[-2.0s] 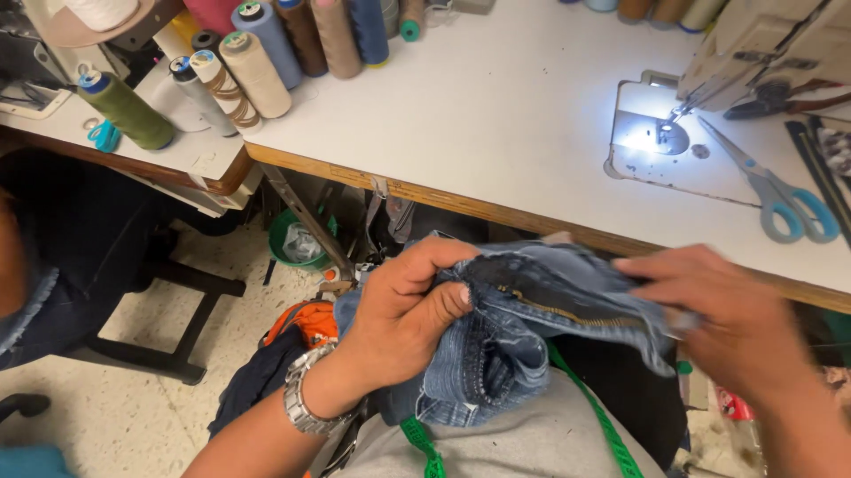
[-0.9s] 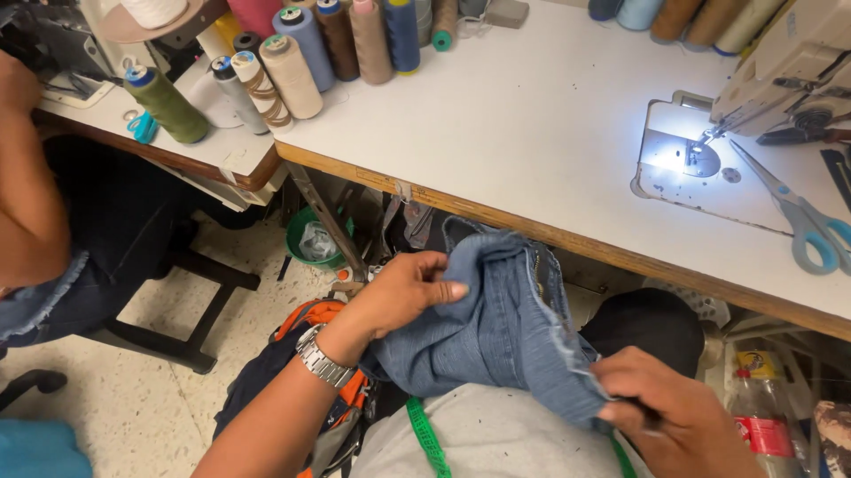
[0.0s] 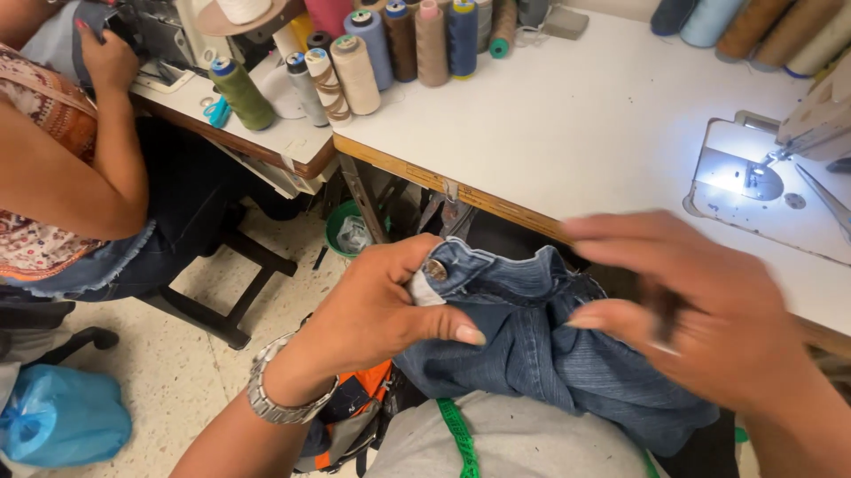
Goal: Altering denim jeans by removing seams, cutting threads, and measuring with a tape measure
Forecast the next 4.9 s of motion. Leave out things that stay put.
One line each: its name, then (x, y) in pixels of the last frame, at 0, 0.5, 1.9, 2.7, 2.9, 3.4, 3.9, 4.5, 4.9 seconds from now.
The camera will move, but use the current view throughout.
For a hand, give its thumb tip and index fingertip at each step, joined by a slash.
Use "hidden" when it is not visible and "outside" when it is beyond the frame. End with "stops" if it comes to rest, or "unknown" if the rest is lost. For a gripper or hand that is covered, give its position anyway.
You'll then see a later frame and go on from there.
blue denim jeans: (532, 339) (516, 342) (499, 316) (498, 339) (488, 345) (516, 348) (527, 345) (497, 334) (486, 330)
thin metal blade with red handle: (662, 316) (569, 290) (544, 352) (548, 336) (545, 341) hidden hidden (566, 304) (569, 314)
left hand: (483, 334)/(467, 291) (481, 310)/(469, 272) (456, 334)/(461, 331) (445, 338)/(459, 307) (453, 344)/(449, 326) (414, 301)/(389, 323) (444, 328)/(440, 317) (439, 347)/(461, 315) (469, 384)/(453, 368)
right hand: (578, 328)/(580, 252) (503, 294)/(503, 261) (503, 347)/(479, 330) (501, 321)/(484, 317) (483, 335)/(492, 305) (546, 314)/(547, 306) (541, 294)/(526, 277) (577, 343)/(567, 305) (552, 336)/(557, 340)

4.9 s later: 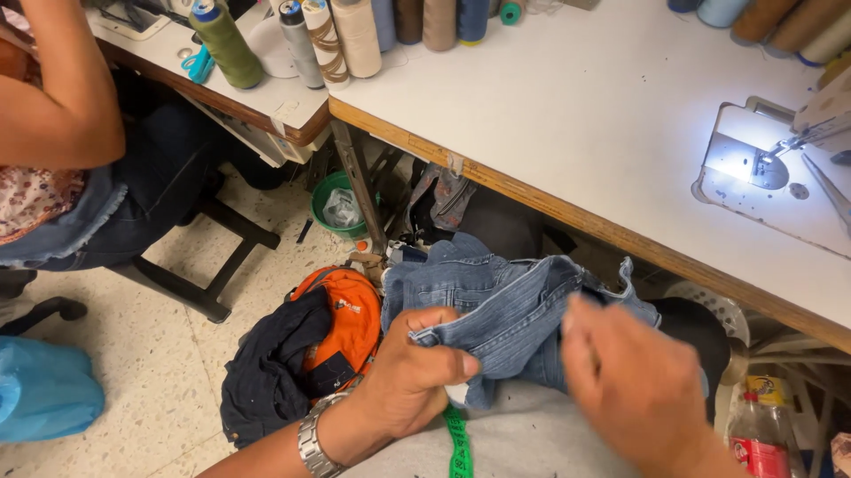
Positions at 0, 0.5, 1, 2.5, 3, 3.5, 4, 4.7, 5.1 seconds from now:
blue denim jeans: (499, 312) (506, 315) (528, 326) (619, 339) (626, 343) (630, 349) (696, 352) (571, 281) (518, 278)
thin metal blade with red handle: (590, 298) (590, 310) (718, 299) hidden (823, 309) (830, 328) (684, 351) (519, 379) (504, 346)
left hand: (480, 367)/(464, 351) (465, 370)/(453, 321) (416, 317)/(387, 306) (576, 346)/(570, 287) (589, 278)/(508, 294) (584, 356)/(528, 351) (692, 215)/(766, 222) (514, 277)/(528, 280) (463, 207)/(480, 213)
right hand: (571, 321)/(575, 325) (599, 322)/(590, 306) (699, 303)/(700, 283) (709, 382)/(685, 363) (785, 295)/(725, 317) (791, 315)/(749, 351) (652, 402)/(647, 388) (508, 357)/(512, 340) (521, 347)/(504, 330)

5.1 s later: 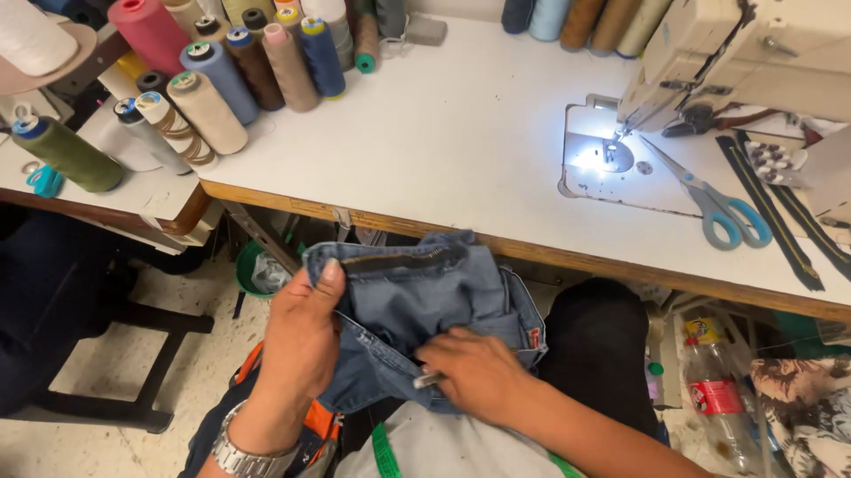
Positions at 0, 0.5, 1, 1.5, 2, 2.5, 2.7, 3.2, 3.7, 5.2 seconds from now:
blue denim jeans: (419, 312) (430, 324) (410, 322) (404, 323) (407, 328) (399, 328) (394, 330) (392, 326) (404, 328) (401, 340)
thin metal blade with red handle: (429, 380) (550, 341) (528, 379) (477, 390) (459, 400) (468, 412) (460, 414) (461, 438) (474, 412) hidden
left hand: (337, 263)/(359, 263) (336, 313)/(349, 303) (403, 365)/(411, 375) (412, 383)/(419, 385) (421, 394)/(430, 389) (424, 400)/(423, 414) (421, 403)/(416, 425) (394, 377)/(389, 404) (417, 390)/(412, 412) (439, 432)/(437, 425)
right hand: (446, 375)/(425, 364) (536, 350)/(522, 303) (517, 372)/(500, 327) (485, 413)/(474, 363) (475, 427)/(461, 385) (485, 440)/(474, 398) (471, 438)/(464, 400) (490, 467)/(456, 417) (489, 439)/(473, 390) (475, 443)/(465, 447)

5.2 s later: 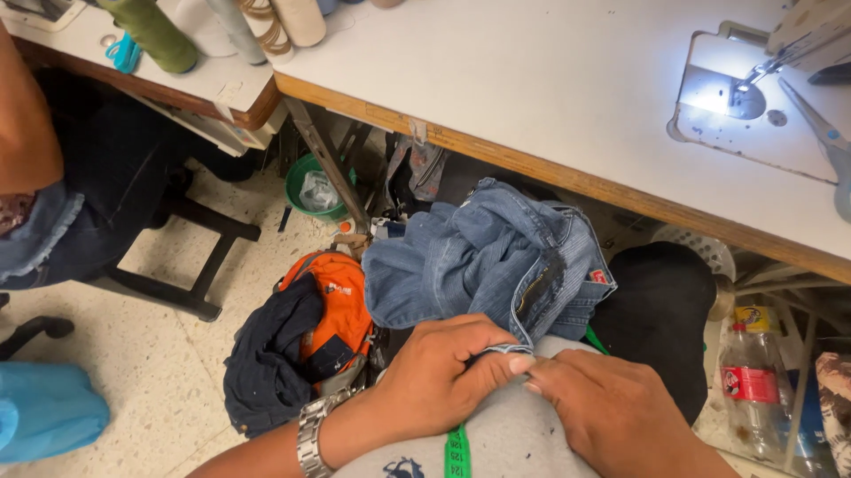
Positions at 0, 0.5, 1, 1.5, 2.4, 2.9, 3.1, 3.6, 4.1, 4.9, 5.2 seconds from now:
blue denim jeans: (489, 266) (482, 265) (485, 263) (495, 263) (505, 246) (499, 245) (499, 247) (500, 252) (499, 253) (491, 254) (493, 255)
thin metal blade with red handle: hidden (519, 378) (527, 368) (535, 357) (549, 304) (530, 321) (530, 325) (563, 342) (554, 324) (589, 339) (604, 336)
left hand: (524, 361)/(516, 355) (513, 343)/(496, 357) (491, 318)/(500, 327) (512, 356)/(525, 333) (494, 306)/(473, 270) (506, 314)/(502, 301) (506, 318)/(501, 305) (509, 345)/(516, 330) (503, 335)/(509, 335) (511, 353)/(510, 346) (508, 363)/(506, 355)
right hand: (547, 379)/(536, 382) (533, 406)/(524, 372) (585, 388)/(556, 349) (549, 376)/(541, 345) (517, 312)/(515, 274) (521, 330)/(515, 269) (524, 335)/(513, 276) (537, 361)/(531, 313) (575, 345)/(545, 306) (570, 355)/(559, 344) (549, 345)/(546, 333)

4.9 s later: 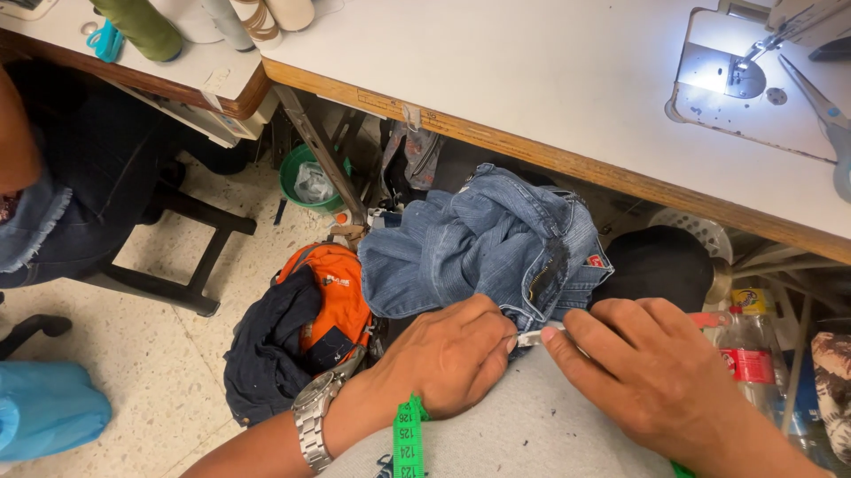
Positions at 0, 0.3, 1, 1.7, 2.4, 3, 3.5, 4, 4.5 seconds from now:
blue denim jeans: (485, 246) (487, 247) (486, 246) (491, 251) (494, 238) (493, 236) (494, 239) (495, 242) (508, 243)
thin metal blade with red handle: (585, 331) (600, 327) (553, 331) (559, 354) (531, 327) (536, 313) (556, 330) (538, 371) (540, 399)
left hand: (507, 346)/(505, 338) (504, 356)/(502, 347) (519, 355)/(513, 326) (520, 371)/(514, 352) (498, 325)/(490, 284) (506, 324)/(487, 316) (498, 320)/(490, 293) (497, 335)/(486, 298) (481, 341)/(521, 327)
right hand: (566, 347)/(554, 336) (545, 337)/(542, 325) (558, 332)/(529, 323) (569, 365)/(546, 343) (518, 344)/(510, 270) (523, 334)/(524, 284) (532, 341)/(545, 315) (522, 344)/(530, 341) (533, 354)/(531, 351)

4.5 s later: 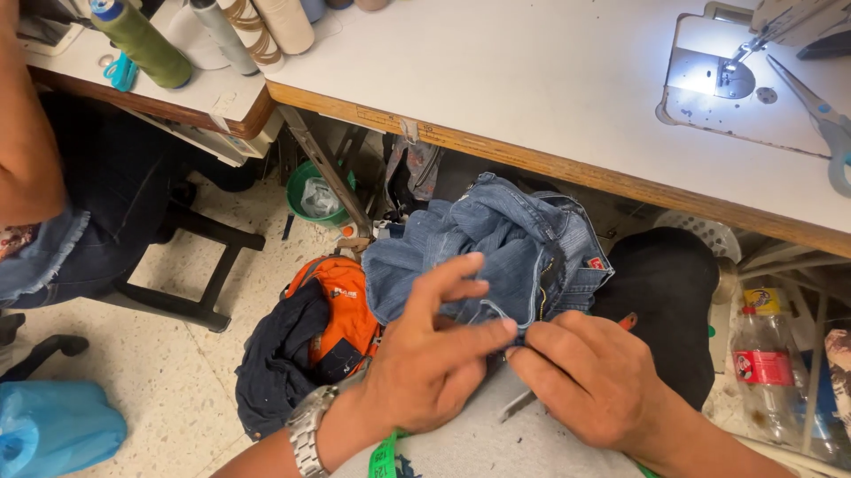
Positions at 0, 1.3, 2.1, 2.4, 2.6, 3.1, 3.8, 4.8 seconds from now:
blue denim jeans: (495, 247) (518, 259) (508, 236) (515, 232) (508, 231) (504, 236) (513, 233) (530, 238)
thin metal blade with red handle: (529, 396) (595, 338) (580, 236) (567, 249) (547, 254) (563, 258) (577, 245) (737, 104)
scissors with blue-grey handles: (826, 117) (826, 117) (826, 117) (826, 117) (826, 117) (826, 117) (826, 117) (847, 139)
left hand: (473, 342)/(510, 327) (465, 280)/(418, 273) (518, 207)/(467, 122) (494, 206)/(473, 181) (480, 208)/(459, 194) (482, 240)/(463, 205) (536, 216)/(505, 191) (517, 211)/(485, 184)
right hand: (521, 352)/(519, 350) (552, 321)/(553, 306) (549, 215)/(548, 235) (538, 238)/(537, 235) (514, 255)/(515, 233) (532, 252)/(534, 242) (539, 241)/(556, 240) outside

